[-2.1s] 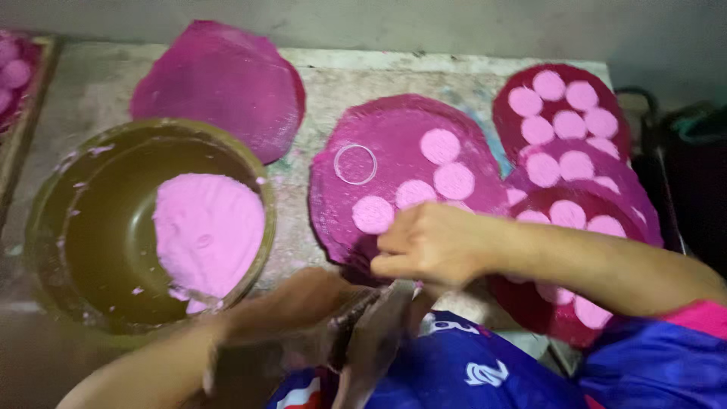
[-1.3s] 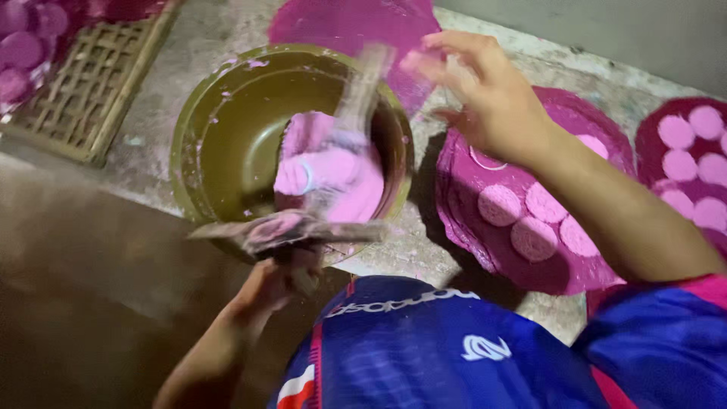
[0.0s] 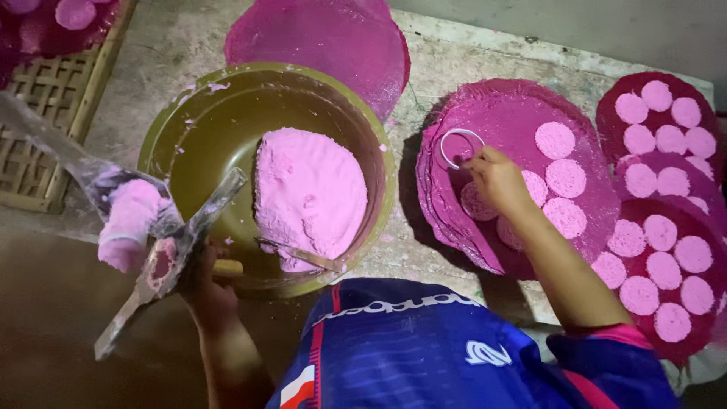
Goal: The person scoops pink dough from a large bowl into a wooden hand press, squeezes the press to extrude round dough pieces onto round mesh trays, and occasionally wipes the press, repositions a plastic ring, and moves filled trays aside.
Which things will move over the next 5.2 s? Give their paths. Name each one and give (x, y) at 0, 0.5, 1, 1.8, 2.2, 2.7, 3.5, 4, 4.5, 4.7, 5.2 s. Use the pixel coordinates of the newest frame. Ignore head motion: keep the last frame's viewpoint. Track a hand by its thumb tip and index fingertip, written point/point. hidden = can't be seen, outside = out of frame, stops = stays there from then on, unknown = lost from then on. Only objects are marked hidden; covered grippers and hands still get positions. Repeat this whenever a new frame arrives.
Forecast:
wooden hand press: (148, 233) (183, 219) (211, 221) (273, 224) (265, 223) (250, 206) (227, 189) (221, 166) (254, 174) (399, 204) (468, 269)
flat dough scoop stick: (299, 253) (280, 245) (320, 220) (345, 196) (305, 226) (300, 215) (209, 180) (273, 189) (319, 247) stops
left hand: (212, 257)/(216, 243) (225, 232)/(223, 229) (248, 235)/(240, 230) (294, 218)/(273, 183) (295, 227)/(288, 209) (273, 214)/(268, 192) (240, 190)/(210, 163) (247, 184)/(215, 161) (288, 215)/(288, 202) (386, 256)/(395, 222) (462, 292)/(477, 269)
right hand: (477, 169)/(469, 166) (316, 256)/(320, 244) (350, 217)/(337, 210) (386, 181)/(370, 177) (377, 223)/(358, 211) (389, 211)/(372, 200) (306, 204)/(281, 175) (327, 199)/(305, 177) (330, 188)/(314, 120) (456, 149)/(398, 103) (505, 299)/(496, 270)

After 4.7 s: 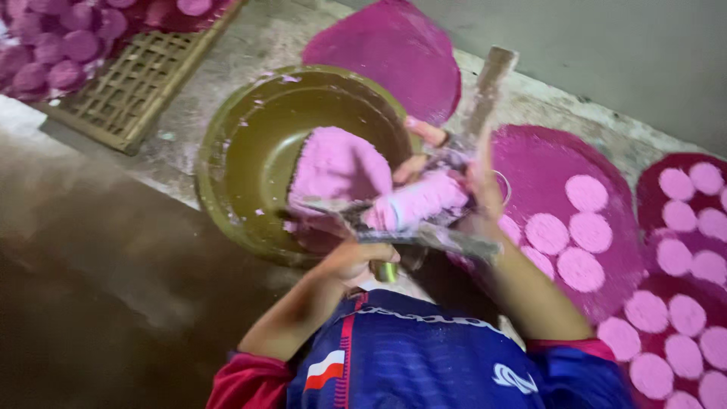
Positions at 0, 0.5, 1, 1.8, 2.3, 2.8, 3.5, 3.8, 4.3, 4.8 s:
wooden hand press: (418, 210) (470, 290) (602, 279) (618, 261) (517, 257) (509, 217) (500, 212) (506, 221) (508, 207) (586, 218)
white plastic ring: (498, 189) (498, 189) (498, 189) (479, 229) (495, 229) stops
round magenta mesh tray with dough rounds: (551, 222) (551, 222) (528, 219) (552, 223) stops
left hand: (395, 260)/(411, 231) (461, 316)/(481, 297) (455, 174)/(442, 146) (461, 263)/(462, 201) (452, 168)/(502, 168) (433, 147)/(443, 151) (434, 141)/(443, 147) (440, 156)/(448, 159) (443, 138)/(456, 145) (467, 263)/(480, 206)
right hand: (479, 163)/(438, 118) (499, 322)/(496, 291) (592, 348)/(566, 294) (603, 319)/(573, 273) (563, 293)/(521, 303) (541, 236)/(543, 287) (529, 229)/(520, 242) (537, 236)/(537, 280) (532, 225)/(531, 241) (640, 263)/(573, 253)

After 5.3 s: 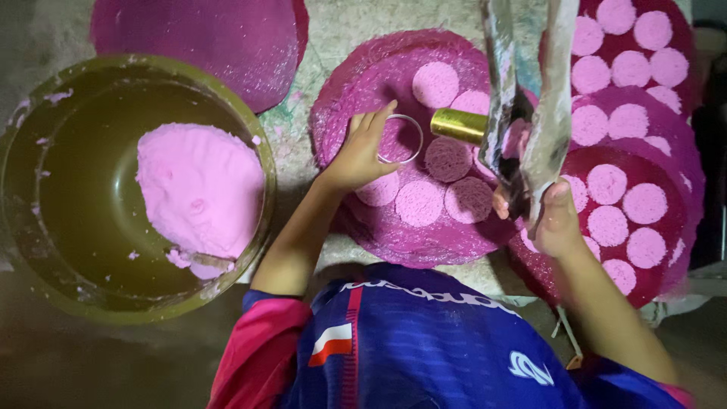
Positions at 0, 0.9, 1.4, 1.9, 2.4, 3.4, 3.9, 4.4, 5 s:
wooden hand press: (523, 142) (406, 119) (415, 110) (422, 114) (424, 99) (524, 140) (524, 152) (521, 156) (505, 157)
white plastic ring: (399, 139) (403, 146) (403, 146) (403, 146) (403, 146) (402, 144) (401, 143) (400, 142) (378, 95)
left hand: (400, 169)/(392, 101) (286, 69)/(320, 84) (310, 63)/(336, 76) (317, 70)/(344, 82) (321, 46)/(351, 53) (399, 177)/(416, 149) (400, 171)/(419, 140) (406, 170)/(389, 106) (439, 187)/(454, 97)
right hand: (567, 187)/(504, 165) (436, 123)/(453, 153) (442, 118)/(465, 133) (452, 122)/(473, 146) (457, 105)/(470, 128) (552, 174)/(510, 181) (548, 190)/(508, 193) (545, 193)/(507, 198) (519, 193)/(495, 207)

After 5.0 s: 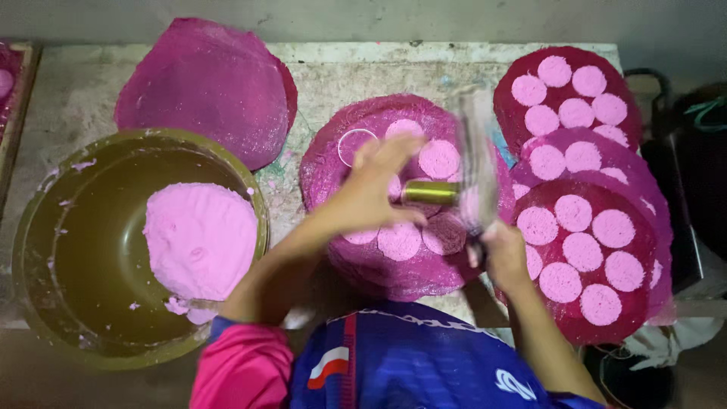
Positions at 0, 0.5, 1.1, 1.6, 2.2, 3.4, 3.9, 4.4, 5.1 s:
wooden hand press: (475, 193) (345, 367) (207, 311) (216, 284) (137, 287) (119, 293) (144, 291) (130, 258) (126, 225)
flat dough scoop stick: (204, 304) (204, 304) (204, 304) (204, 304) (204, 304) (236, 287) (150, 261) (135, 264) (156, 246)
left hand: (417, 223)/(418, 145) (358, 328)/(378, 313) (169, 369)/(217, 322) (218, 332)/(225, 324) (168, 308)/(169, 297) (153, 288)/(129, 284) (181, 285)/(144, 255) (163, 265)/(153, 255) (169, 235)/(124, 217)
right hand: (490, 224)/(474, 241) (401, 359)/(406, 311) (287, 218)/(272, 218) (216, 331)/(172, 323) (312, 164)/(308, 171) (290, 255)/(269, 263) (214, 233)/(208, 226) (221, 246)/(197, 234) (211, 250)/(186, 232)

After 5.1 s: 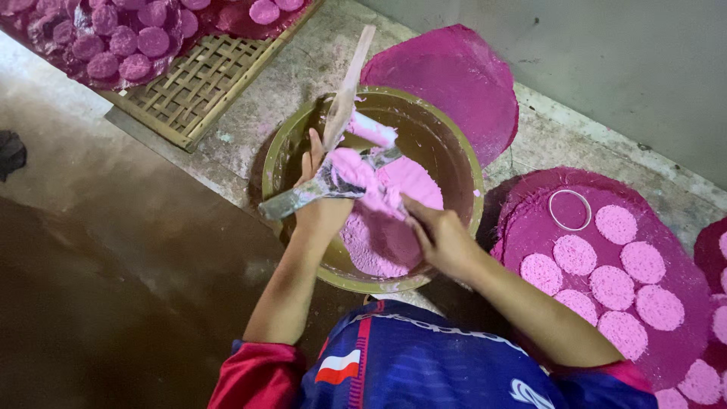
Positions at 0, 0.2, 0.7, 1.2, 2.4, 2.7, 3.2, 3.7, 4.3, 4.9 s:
wooden hand press: (335, 157) (326, 166) (342, 208) (342, 210) (323, 160) (270, 123) (456, 247) (510, 319) (684, 381) (680, 331)
flat dough scoop stick: (377, 191) (385, 201) (407, 219) (404, 215) (370, 170) (357, 222) (368, 233) (380, 246) stops
round magenta mesh tray with dough rounds: (608, 278) (608, 278) (608, 278) (608, 278) (608, 278) (608, 278) (608, 278) (608, 278) (561, 270) (567, 276)
left hand: (358, 183)/(339, 150) (349, 173)/(331, 137) (359, 220)/(359, 200) (349, 226)/(354, 178) (340, 177)/(322, 147) (293, 147)/(279, 132) (428, 271)/(437, 251) (490, 331)/(512, 323) (493, 194)/(489, 181) (472, 318)/(470, 331)
right hand: (409, 219)/(399, 193) (432, 222)/(421, 205) (423, 231)/(416, 215) (418, 237)/(410, 220) (405, 201)/(393, 178) (392, 244)/(377, 232) (558, 216)/(492, 164) (553, 365)/(577, 307) outside/(636, 394) (679, 407)/(631, 337)

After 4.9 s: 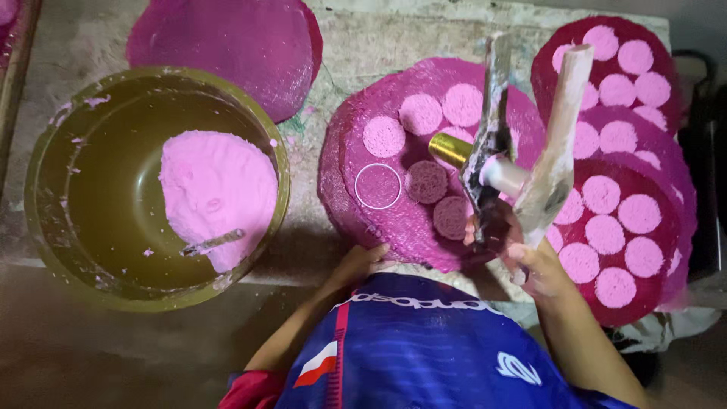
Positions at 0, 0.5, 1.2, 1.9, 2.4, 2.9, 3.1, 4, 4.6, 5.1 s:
wooden hand press: (509, 180) (526, 195) (429, 209) (388, 163) (396, 151) (407, 150) (397, 148) (553, 185) (584, 206) (555, 192)
white plastic ring: (378, 186) (380, 190) (379, 184) (379, 184) (379, 184) (379, 184) (379, 184) (390, 182) (410, 227) (409, 216)
left hand: (386, 242)/(392, 252) (380, 223)/(356, 172) (312, 129)/(382, 112) (289, 129)/(298, 124) (309, 105)/(317, 110) (317, 115)/(328, 112) (311, 105)/(324, 105) (399, 209)/(368, 154) (416, 258)/(394, 192) (355, 201)/(342, 177)
right hand: (515, 252)/(484, 201) (520, 265)/(497, 213) (490, 238)/(440, 238) (427, 169)/(439, 214) (428, 164)/(439, 174) (440, 161)/(467, 196) (431, 158)/(448, 195) (582, 233)/(531, 200) (609, 261)/(552, 221) (591, 243)/(530, 221)

